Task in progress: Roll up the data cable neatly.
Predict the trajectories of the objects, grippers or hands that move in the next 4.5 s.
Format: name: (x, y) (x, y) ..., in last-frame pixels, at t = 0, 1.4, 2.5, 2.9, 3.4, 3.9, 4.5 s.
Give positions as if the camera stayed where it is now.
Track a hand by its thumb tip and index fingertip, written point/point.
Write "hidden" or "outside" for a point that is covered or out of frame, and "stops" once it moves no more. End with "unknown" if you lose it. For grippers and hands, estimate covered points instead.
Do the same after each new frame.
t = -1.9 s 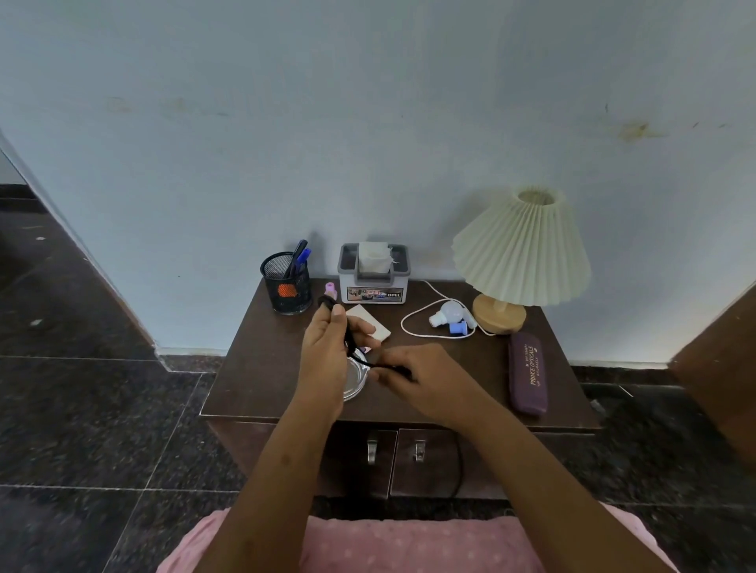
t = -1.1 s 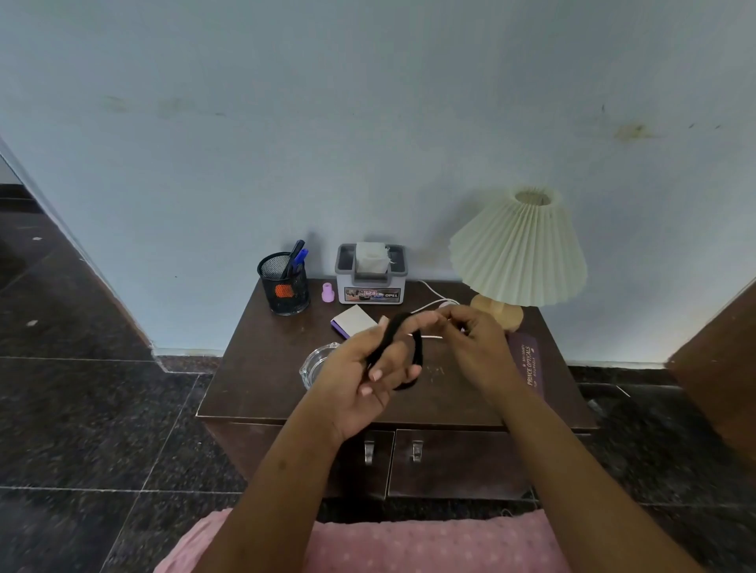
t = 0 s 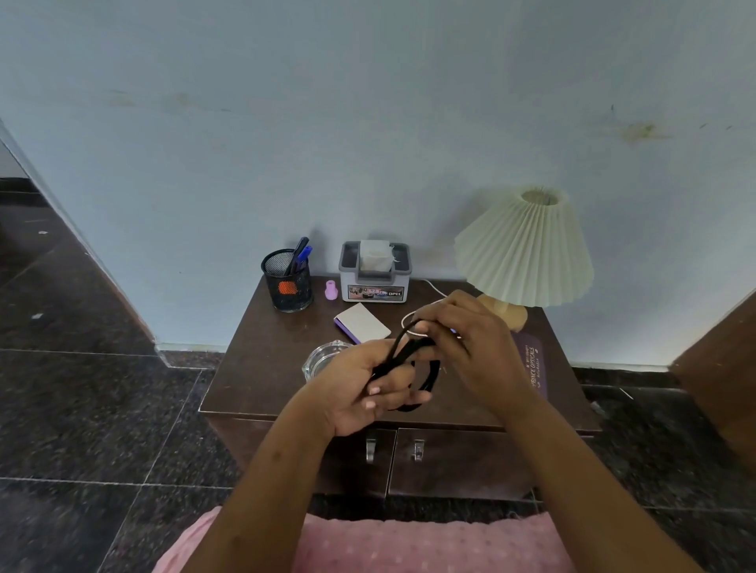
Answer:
black data cable: (410, 366) (397, 350) (420, 364) (405, 356) (396, 351) stops
left hand: (404, 354)/(448, 361) (374, 302)/(385, 348) (404, 312)/(405, 353) (385, 310)/(394, 346) (373, 307)/(386, 339) (380, 294)/(390, 326) (388, 310)/(402, 330)
right hand: (424, 317)/(408, 316) (401, 367)/(397, 358) (435, 308)/(424, 329) (411, 313)/(388, 341) (394, 336)/(387, 333) (401, 324)/(398, 304) (402, 335)/(385, 322)

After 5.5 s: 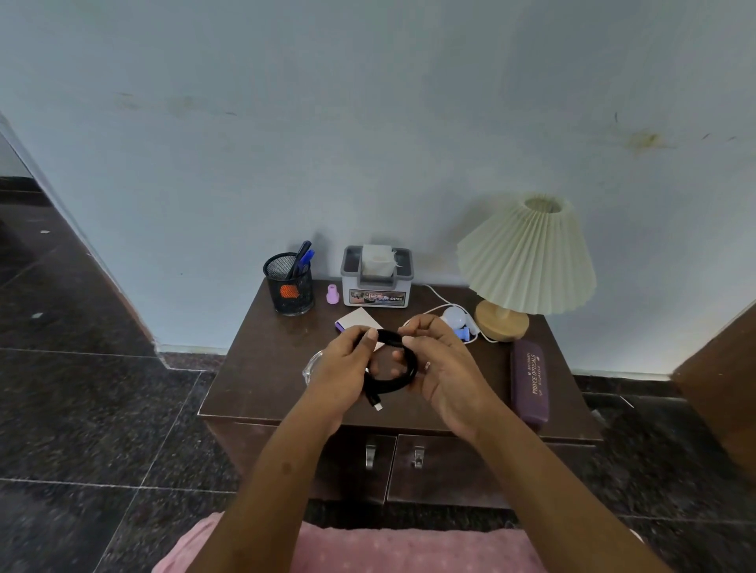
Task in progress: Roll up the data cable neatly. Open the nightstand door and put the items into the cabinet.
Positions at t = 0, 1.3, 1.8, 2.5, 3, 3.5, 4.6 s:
black data cable: (389, 362) (450, 374) (445, 370) (448, 376) stops
right cabinet door: (451, 473) (451, 473) (451, 473) (451, 473) (451, 473) (481, 471) (570, 527)
left hand: (373, 328)/(388, 342) (440, 377)/(450, 363) (437, 377)/(431, 356) (433, 413)/(434, 391) (374, 465)/(382, 462) (397, 465)/(401, 442) outside
right hand: (400, 337)/(401, 333) (465, 363)/(454, 342) (442, 377)/(448, 343) (467, 447)/(463, 428) (447, 476)/(446, 461) (390, 471)/(400, 463) (566, 571)/(591, 549)

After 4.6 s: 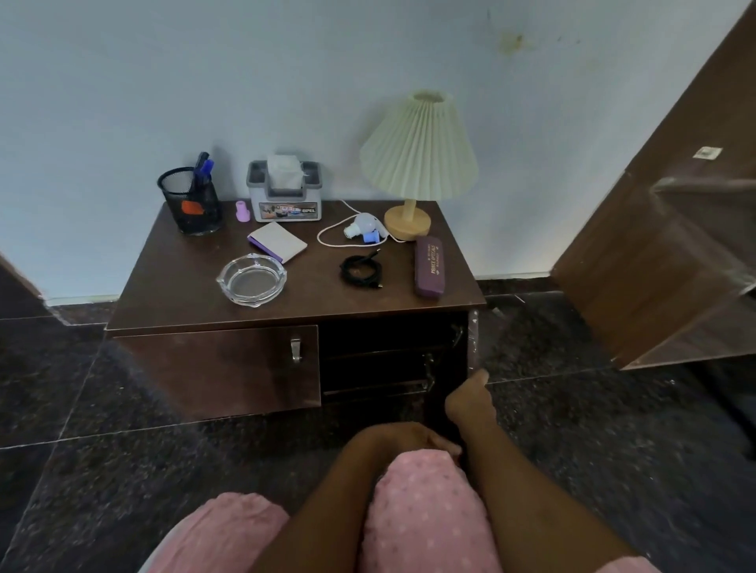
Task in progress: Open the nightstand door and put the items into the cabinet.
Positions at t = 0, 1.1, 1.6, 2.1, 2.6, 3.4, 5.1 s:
right cabinet door: (461, 366) (469, 392) stops
left cabinet door: (230, 372) (230, 372) (227, 381) (155, 399) (90, 512) (81, 477) (81, 477)
glass ashtray: (252, 279) (252, 279) (252, 279) (252, 279) (252, 279) (252, 279) (217, 352)
left hand: (439, 458)/(445, 450) (271, 351)/(272, 345) (290, 324)/(283, 348) (189, 420)/(162, 418) (89, 461)/(30, 432) (199, 341)/(174, 318) (191, 371)/(195, 357)
right hand: (458, 397)/(477, 380) (309, 356)/(320, 332) (322, 354)/(309, 350) (221, 429)/(204, 433) (112, 442)/(62, 417) (256, 323)/(265, 302) (243, 358)/(245, 352)

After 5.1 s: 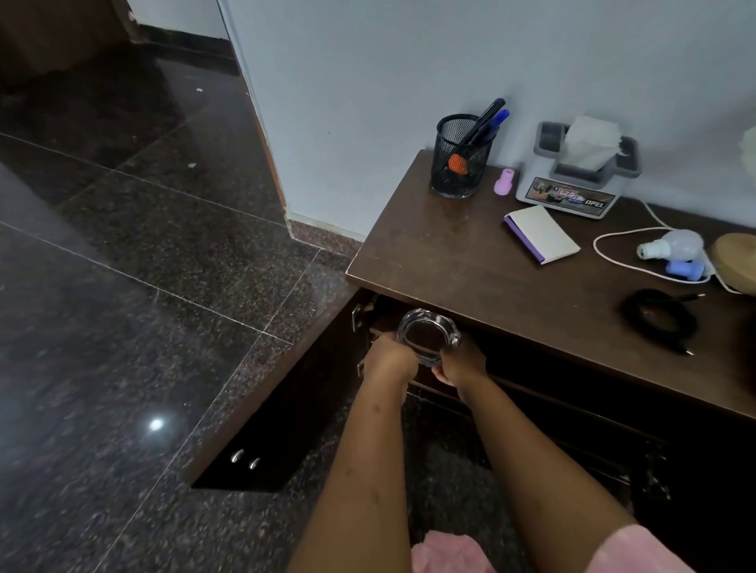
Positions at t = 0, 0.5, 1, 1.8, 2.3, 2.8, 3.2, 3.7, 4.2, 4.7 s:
glass ashtray: (426, 336) (416, 326) (412, 320) (402, 319) stops
small white and purple notepad: (541, 234) (541, 234) (541, 234) (541, 234) (504, 266) (469, 336) (439, 370) (462, 364) (480, 352) (461, 347)
left hand: (403, 350)/(406, 332) (402, 347)/(403, 335) (405, 342)/(406, 330) (467, 272)/(473, 258) (474, 275)/(464, 272) (452, 296)/(461, 312) (428, 329)/(429, 342) (442, 379)/(443, 362) (470, 377)/(471, 369) (457, 376)/(452, 341)
right hand: (443, 350)/(444, 342) (427, 339)/(435, 332) (417, 347)/(423, 338) (504, 255)/(550, 217) (490, 287)/(521, 257) (493, 343)/(485, 328) (451, 379)/(446, 374) (469, 378)/(462, 374) (486, 374)/(483, 364) (467, 375)/(467, 349)

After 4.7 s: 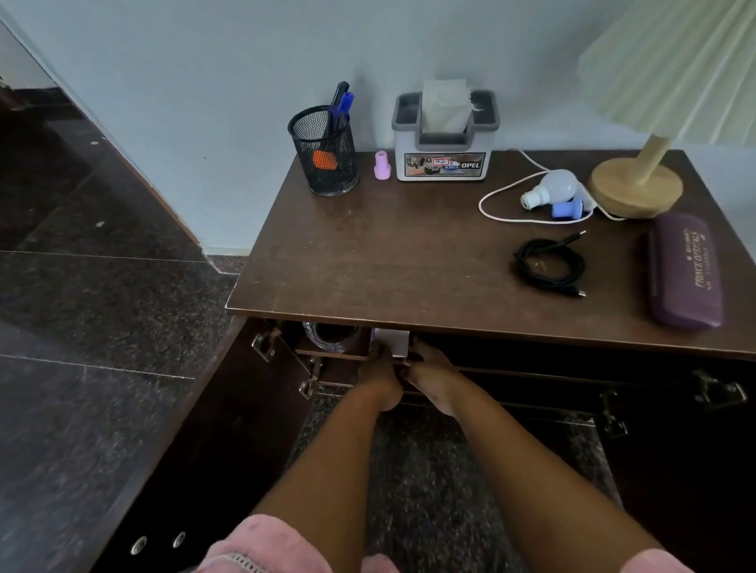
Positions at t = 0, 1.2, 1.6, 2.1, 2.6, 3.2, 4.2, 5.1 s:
black data cable: (549, 263) (528, 281) (457, 362) (432, 388) (444, 354) (440, 349) hidden hidden
purple glasses case: (685, 271) (685, 271) (685, 271) (685, 271) (685, 271) (685, 271) (684, 259) (526, 399)
left hand: (389, 375)/(380, 340) (447, 342)/(457, 337) (438, 376)/(431, 363) (414, 396)/(415, 381) (440, 364)/(435, 351) (421, 365)/(422, 342) (566, 375)/(556, 337) (536, 432)/(525, 411)
right hand: (401, 371)/(399, 343) (517, 295)/(523, 299) (473, 375)/(477, 380) (463, 410)/(446, 395) (461, 372)/(462, 342) (470, 387)/(460, 338) (640, 301)/(691, 268) (576, 466)/(533, 406)

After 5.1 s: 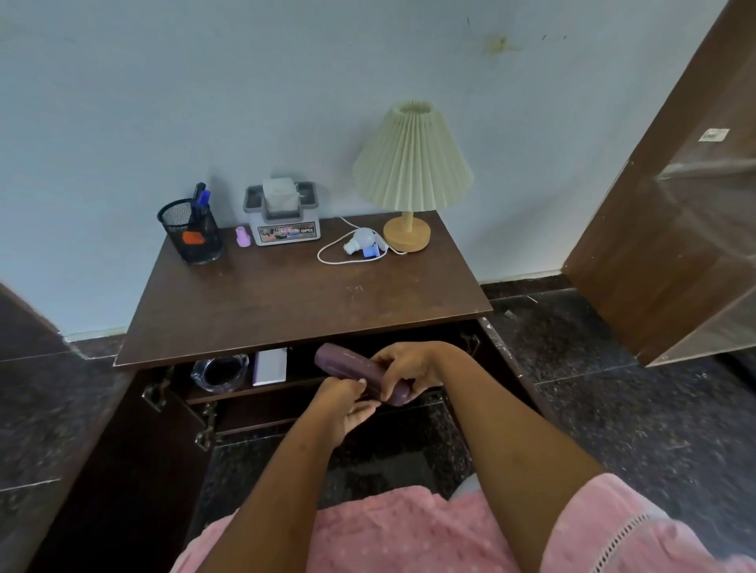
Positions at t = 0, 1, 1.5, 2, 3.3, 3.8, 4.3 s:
purple glasses case: (360, 372) (419, 345) (421, 344) (420, 349) (420, 349) (420, 349) hidden
small blue plastic cap: (370, 250) (370, 250) (370, 250) (370, 250) (370, 250) (362, 259) (315, 286)
left hand: (364, 388)/(362, 381) (407, 364)/(406, 355) (401, 357)/(398, 348) (355, 348)/(364, 340) (336, 303)/(340, 291) (338, 304)/(342, 292) (310, 289)/(290, 282)
right hand: (385, 398)/(364, 375) (410, 348)/(430, 347) (411, 354)/(438, 347) (367, 355)/(369, 352) (371, 262)/(362, 246) (369, 263)/(364, 250) (318, 293)/(309, 282)

